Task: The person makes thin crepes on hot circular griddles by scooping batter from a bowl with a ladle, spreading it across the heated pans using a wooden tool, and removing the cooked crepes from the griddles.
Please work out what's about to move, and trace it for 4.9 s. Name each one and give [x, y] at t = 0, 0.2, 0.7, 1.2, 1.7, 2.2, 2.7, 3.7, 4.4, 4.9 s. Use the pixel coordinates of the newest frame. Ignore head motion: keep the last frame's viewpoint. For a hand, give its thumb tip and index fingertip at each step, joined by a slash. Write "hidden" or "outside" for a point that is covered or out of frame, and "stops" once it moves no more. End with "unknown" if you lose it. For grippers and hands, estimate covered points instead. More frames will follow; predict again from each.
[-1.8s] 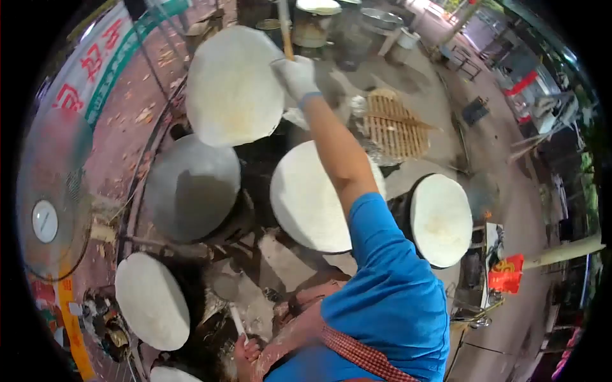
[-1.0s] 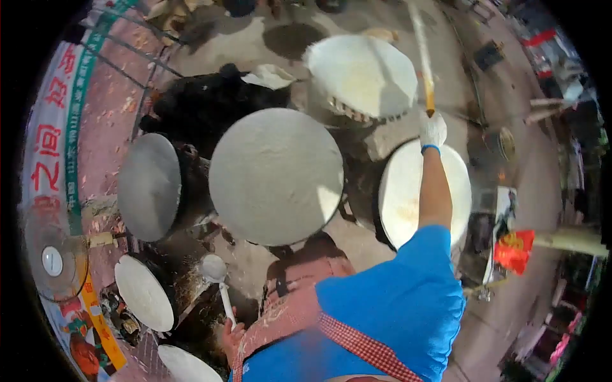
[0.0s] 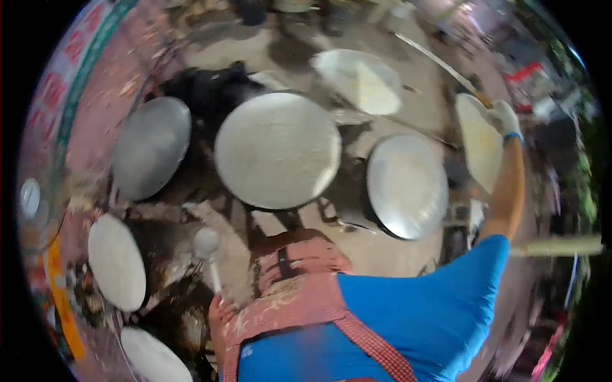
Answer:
metal ladle with white handle: [212, 267] [217, 260] [227, 269] [226, 287] [215, 360] [198, 359] [207, 359] outside outside outside
long wooden spreader stick: [442, 65] [388, 33] [444, 61] [399, 60] [130, 237] [162, 254] [150, 313] outside outside outside
thin round crepe: [481, 143] [440, 95] [373, 51] [350, 81] stops
thin round crepe: [117, 262] [117, 262] [117, 262] [117, 262] [117, 262] [117, 262] [117, 262] [120, 367] outside outside
left hand: [213, 294]/[221, 295] [218, 290]/[228, 283] [232, 294]/[238, 283] [246, 315]/[246, 304] [235, 369]/[231, 361] [216, 369]/[213, 361] [228, 366]/[232, 367] outside outside outside
right hand: [481, 107]/[492, 114] [433, 60]/[444, 61] [415, 73]/[415, 79] [371, 85]/[373, 85] [167, 243]/[169, 231] [192, 239]/[183, 226] [137, 269]/[125, 273] outside outside outside

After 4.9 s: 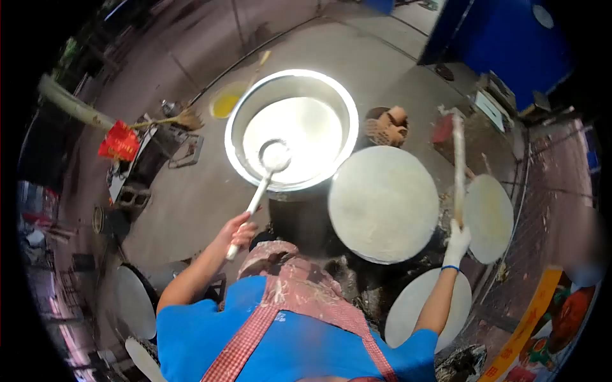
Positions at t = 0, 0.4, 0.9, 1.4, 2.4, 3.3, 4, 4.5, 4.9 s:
metal ladle with white handle: [261, 189] [255, 157] [240, 152] outside outside outside [390, 373] [384, 371] [365, 361]
long wooden spreader stick: [459, 170] [268, 155] [267, 169] [287, 19] outside outside outside outside outside
left hand: [246, 213]/[260, 207] [251, 166]/[249, 168] [246, 143]/[243, 148] [167, 23]/[187, 15] [329, 377]/outside outside [370, 356]/[388, 362] [349, 366]/[370, 361] [333, 358]/[350, 355]
right hand: [454, 220]/[457, 220] [292, 165]/[299, 168] [266, 200]/[276, 206] [280, 101]/[293, 90] outside outside outside outside outside

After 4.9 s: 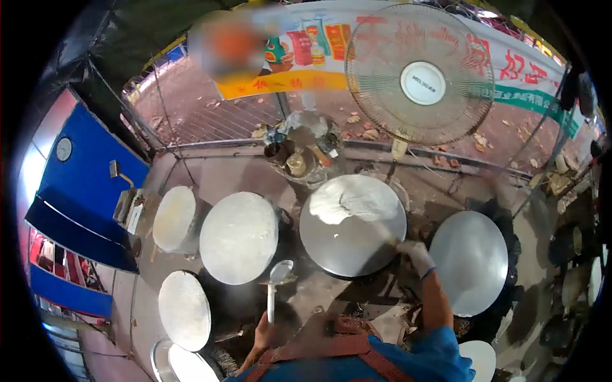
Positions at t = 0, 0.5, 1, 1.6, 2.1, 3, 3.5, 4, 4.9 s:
metal ladle with white handle: [272, 291] [267, 304] [262, 311] [247, 319] [227, 327] [253, 321] [270, 321] [258, 320] [301, 268]
long wooden spreader stick: [371, 224] [348, 204] [335, 225] [373, 265] [333, 284] [382, 266] [397, 207] [358, 260] [390, 288]
left hand: [277, 324]/[270, 309] [277, 333]/[271, 324] [273, 344]/[265, 331] [254, 353]/[248, 338] [229, 357]/[226, 341] [246, 351]/[252, 340] [263, 354]/[265, 342] [252, 342]/[258, 335] [311, 285]/[305, 281]
right hand: [398, 249]/[397, 246] [388, 227]/[387, 229] [387, 233]/[387, 236] [431, 279]/[433, 275] [339, 322]/[349, 315] [381, 286]/[384, 280] [403, 246]/[404, 240] [362, 295]/[363, 290] [388, 310]/[394, 303]

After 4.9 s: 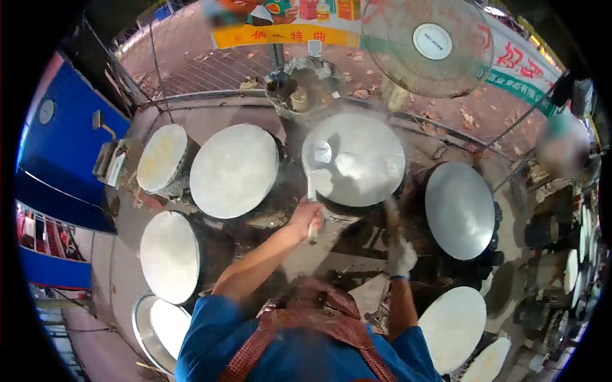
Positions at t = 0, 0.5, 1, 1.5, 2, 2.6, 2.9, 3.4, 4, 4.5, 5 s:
metal ladle with white handle: [312, 186] [287, 235] [195, 333] [197, 361] outside outside [126, 341] [396, 258] [476, 190] [431, 180] [413, 181]
long wooden spreader stick: [393, 218] [335, 210] [208, 257] [179, 356] [163, 363] [153, 359] [161, 329] [424, 286] [498, 245] [483, 224] [476, 218]
left hand: [322, 204]/[315, 200] [279, 247]/[286, 253] [207, 345]/[212, 348] [202, 364]/[203, 363] outside outside [140, 363]/[140, 353] [377, 270]/[378, 275] [456, 197]/[470, 186] [412, 192]/[423, 178] [384, 195]/[396, 181]
right hand: [392, 241]/[397, 234] [357, 263]/[366, 248] [258, 282]/[261, 278] [179, 348]/[178, 340] [182, 371]/[182, 363] [178, 366]/[184, 364] [199, 352]/[204, 348] [423, 340]/[427, 341] [470, 282]/[472, 279] [476, 245]/[478, 245] [461, 247]/[459, 248]

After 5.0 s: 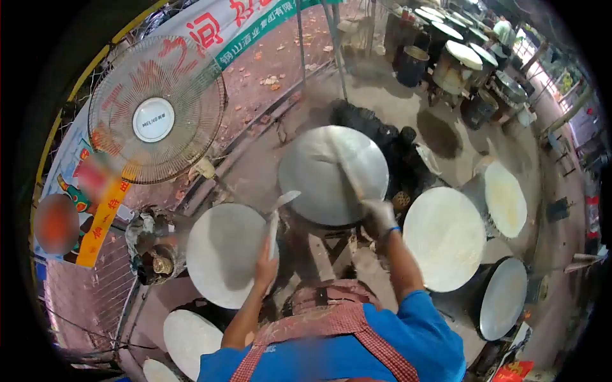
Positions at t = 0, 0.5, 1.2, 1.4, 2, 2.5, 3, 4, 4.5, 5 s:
metal ladle with white handle: [274, 222] [274, 233] [272, 254] [267, 263] [265, 277] [256, 294] [241, 306] [268, 299] [272, 280] [264, 290]
long wooden spreader stick: [348, 169] [338, 170] [334, 178] [334, 146] [331, 184] [343, 199] [316, 236] [360, 201] [366, 221] [334, 174]
left hand: [272, 259]/[265, 240] [290, 273]/[272, 257] [294, 289]/[275, 278] [294, 292]/[273, 280] [293, 305]/[272, 297] [280, 320]/[260, 310] [255, 335]/[240, 319] [268, 326]/[271, 324] [278, 315]/[272, 299] [266, 315]/[263, 327]
right hand: [366, 203]/[366, 202] [380, 192]/[376, 192] [377, 185]/[376, 186] [372, 159]/[369, 162] [379, 180]/[373, 180] [398, 197]/[393, 197] [334, 266]/[337, 255] [371, 236]/[371, 232] [375, 256]/[378, 248] [361, 207]/[362, 203]

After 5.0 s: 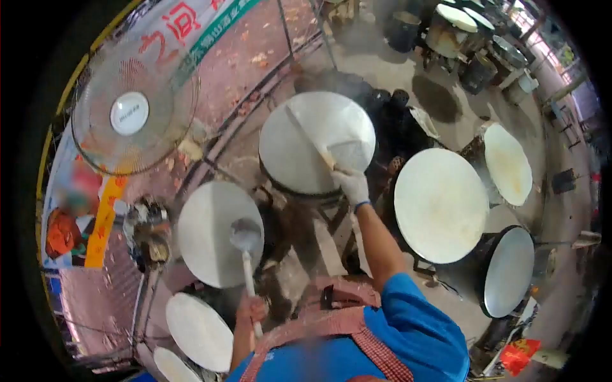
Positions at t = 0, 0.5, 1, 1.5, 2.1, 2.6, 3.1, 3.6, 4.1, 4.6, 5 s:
metal ladle with white handle: [248, 265] [242, 261] [264, 189] [274, 219] [347, 301] [369, 324] [338, 332] [368, 321] [405, 307] [382, 360] outside
long wooden spreader stick: [311, 138] [370, 119] [340, 146] [329, 181] [454, 240] [451, 299] [400, 268] [556, 115] [551, 189] [469, 336] outside
thin round crepe: [441, 205] [441, 205] [441, 205] [441, 205] [441, 205] [441, 205] [441, 205] [497, 127] [501, 162] hidden hidden
left hand: [252, 292]/[248, 304] [247, 287]/[250, 279] [270, 204]/[267, 212] [279, 232]/[283, 244] [334, 324]/[348, 327] [361, 335]/[371, 330] [330, 346]/[340, 348] [362, 336]/[370, 344] [397, 323]/[408, 335] [385, 364]/[394, 362] outside
right hand: [342, 172]/[344, 168] [380, 161]/[379, 159] [379, 185]/[381, 179] [364, 233]/[365, 220] [453, 288]/[456, 281] [464, 335]/[473, 325] [449, 267]/[449, 256] [551, 142]/[550, 144] [530, 193]/[527, 197] [462, 196]/[458, 196] outside

